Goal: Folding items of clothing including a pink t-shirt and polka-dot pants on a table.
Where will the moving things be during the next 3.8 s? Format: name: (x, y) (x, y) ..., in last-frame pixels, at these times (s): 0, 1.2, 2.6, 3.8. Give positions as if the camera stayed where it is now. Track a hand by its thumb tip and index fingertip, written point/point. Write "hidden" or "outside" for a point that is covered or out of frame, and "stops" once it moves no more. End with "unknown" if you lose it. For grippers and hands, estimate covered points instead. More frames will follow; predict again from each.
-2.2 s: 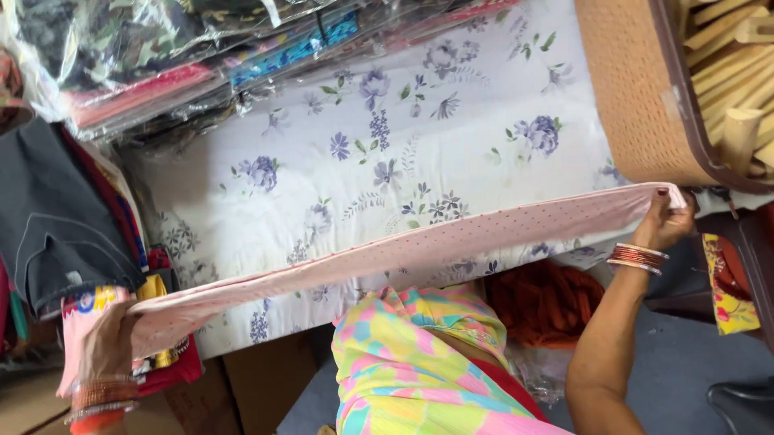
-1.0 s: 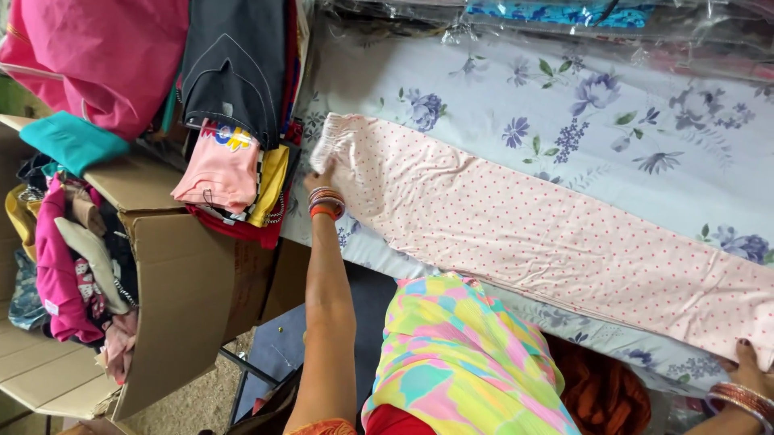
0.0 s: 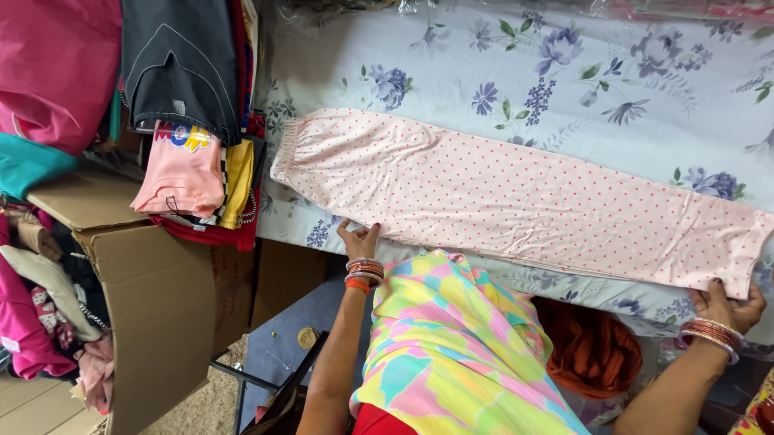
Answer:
pink polka-dot pants: (514, 201) (529, 211) stops
left hand: (376, 226)/(349, 221) (443, 200)/(438, 169) (430, 145)/(414, 116) (340, 204)/(314, 186)
right hand: (714, 283)/(748, 279) (602, 243)/(649, 224) (729, 232)/outside (718, 272)/outside

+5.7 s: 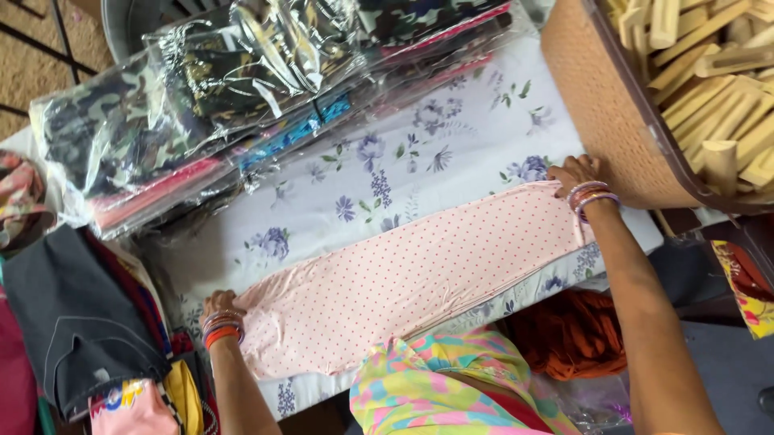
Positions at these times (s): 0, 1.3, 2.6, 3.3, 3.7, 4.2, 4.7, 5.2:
pink polka-dot pants: (405, 273) (391, 252) (407, 290) (396, 287) (406, 281) (401, 292) (412, 292) (412, 292)
left hand: (245, 303)/(235, 289) (204, 356)/(207, 347) (282, 331)/(249, 323) (289, 275)/(274, 263) (294, 275)/(287, 270) (310, 302)/(309, 292) (336, 305)/(317, 281) (331, 296)/(306, 274)
right hand: (557, 192)/(549, 176) (587, 199)/(582, 177) (569, 218)/(591, 190) (538, 211)/(558, 183) (512, 241)/(519, 213) (481, 244)/(486, 216) (339, 301)/(324, 271) (338, 302)/(323, 274)

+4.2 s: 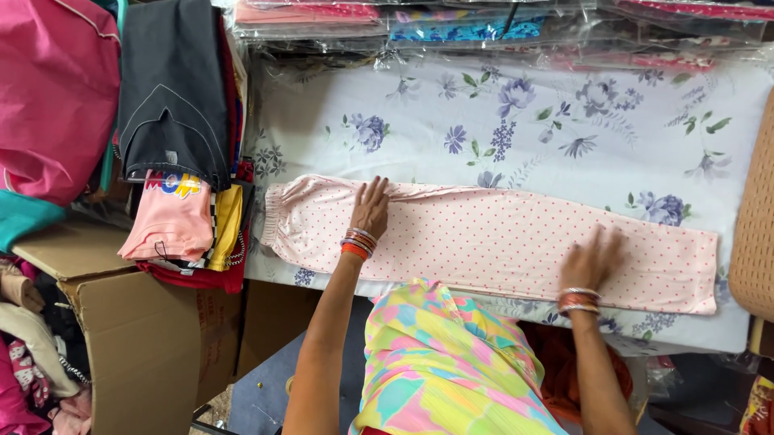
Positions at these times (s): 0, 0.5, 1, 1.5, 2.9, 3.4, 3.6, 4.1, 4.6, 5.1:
pink polka-dot pants: (484, 239) (499, 244) (499, 244) (499, 244) (499, 244) (500, 240) (499, 241) (429, 230) (435, 242) (471, 248)
left hand: (382, 204)/(385, 196) (406, 219)/(403, 188) (406, 209)/(395, 178) (415, 206)/(406, 177) (443, 208)/(432, 173) (451, 204)/(443, 173) (470, 213)/(467, 193) (473, 218)/(462, 216) (581, 240)/(584, 214) (692, 273)/(702, 255)
right hand: (569, 244)/(593, 222) (410, 217)/(413, 185) (409, 218)/(410, 186) (442, 216)/(452, 183) (699, 273)/(743, 276) (686, 270)/(721, 273) (655, 252)/(682, 251) (461, 280)/(458, 261) (462, 268)/(479, 238) (507, 238)/(544, 211)

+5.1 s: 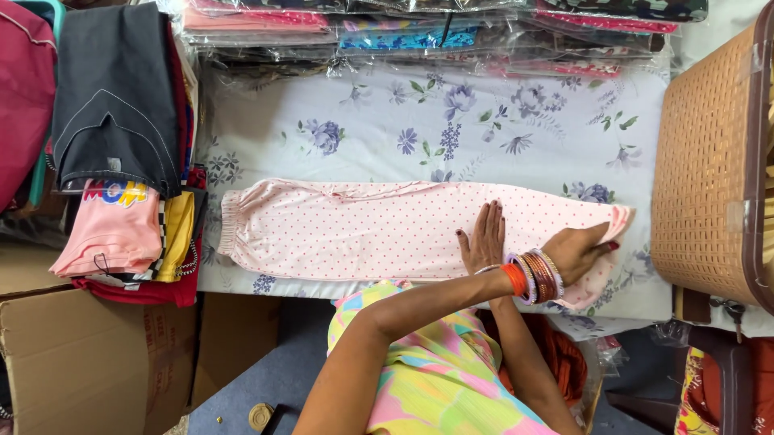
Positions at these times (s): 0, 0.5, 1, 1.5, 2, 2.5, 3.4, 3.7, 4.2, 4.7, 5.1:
pink polka-dot pants: (417, 230) (408, 221) (410, 219) (412, 216) (418, 206) (430, 193) (430, 193) (430, 193) (430, 193) (390, 222) (354, 230)
left hand: (612, 246)/(619, 230) (554, 211)/(558, 202) (399, 212)/(399, 204) (392, 218)/(387, 195) (407, 223)/(396, 194) (437, 228)/(428, 195) (423, 205)/(406, 175) (442, 227)/(432, 193) (393, 253)/(382, 224) (407, 224)/(396, 202) (406, 226)/(416, 216)
right hand: (458, 231)/(489, 204) (500, 230)/(523, 207) (487, 257)/(495, 239) (483, 256)/(492, 235) (490, 289)/(490, 270) (465, 219)/(482, 189) (516, 246)/(547, 224) (486, 246)/(516, 222) (492, 256)/(520, 232) (510, 237)/(536, 225) (509, 226)/(513, 222)

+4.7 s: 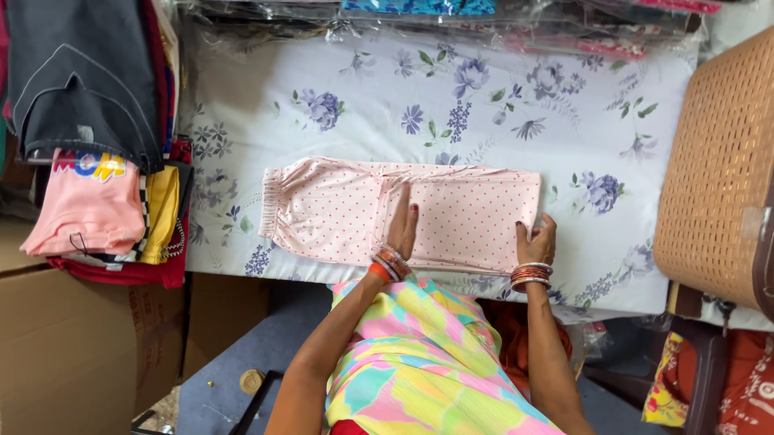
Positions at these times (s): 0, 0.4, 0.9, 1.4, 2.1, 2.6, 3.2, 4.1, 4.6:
pink polka-dot pants: (414, 217) (382, 224) (317, 227) (328, 212) (316, 198) (320, 194) (329, 202) (400, 185) (440, 194)
left hand: (415, 208)/(403, 183) (411, 208)/(420, 197) (415, 263)/(420, 256) (398, 250)/(401, 254) (295, 192)/(269, 188) (277, 188)/(269, 186) (272, 192)/(266, 185) (337, 192)/(336, 193) (394, 214)/(380, 183)
right hand: (518, 226)/(545, 215) (519, 215)/(523, 210) (364, 182)/(361, 167) (307, 200)/(302, 190) (364, 204)/(369, 164) (357, 203)/(361, 163) (370, 239)/(369, 206) (459, 192)/(479, 153) (493, 216)/(520, 193)

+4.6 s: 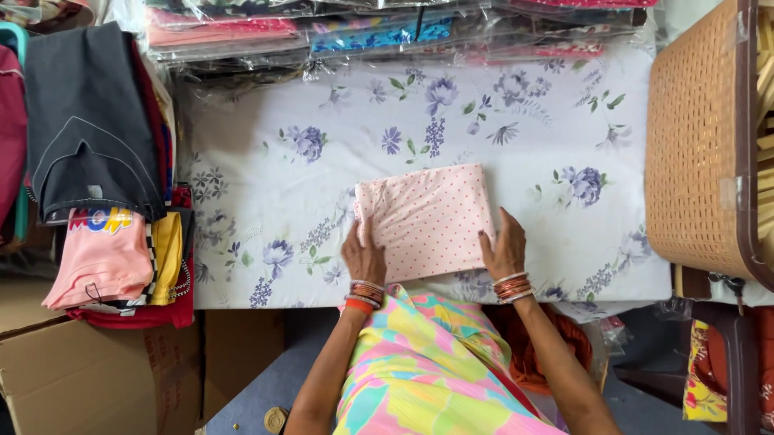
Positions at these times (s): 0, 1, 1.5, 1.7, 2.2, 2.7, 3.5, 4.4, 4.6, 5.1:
left hand: (386, 245)/(368, 219) (428, 225)/(406, 194) (384, 190)/(377, 168) (377, 185)/(375, 165) (431, 227)/(423, 197) (387, 231)/(378, 206) (396, 196)/(389, 173) (378, 207)/(365, 182) (385, 224)/(366, 200) (381, 226)/(359, 216)
right hand: (482, 234)/(503, 209) (456, 237)/(469, 206) (451, 183)/(462, 156) (470, 169)/(487, 147) (459, 212)/(481, 181) (465, 272)/(480, 242) (447, 188)/(461, 159) (488, 212)/(512, 187) (491, 232)/(513, 207) (479, 246)/(504, 223)

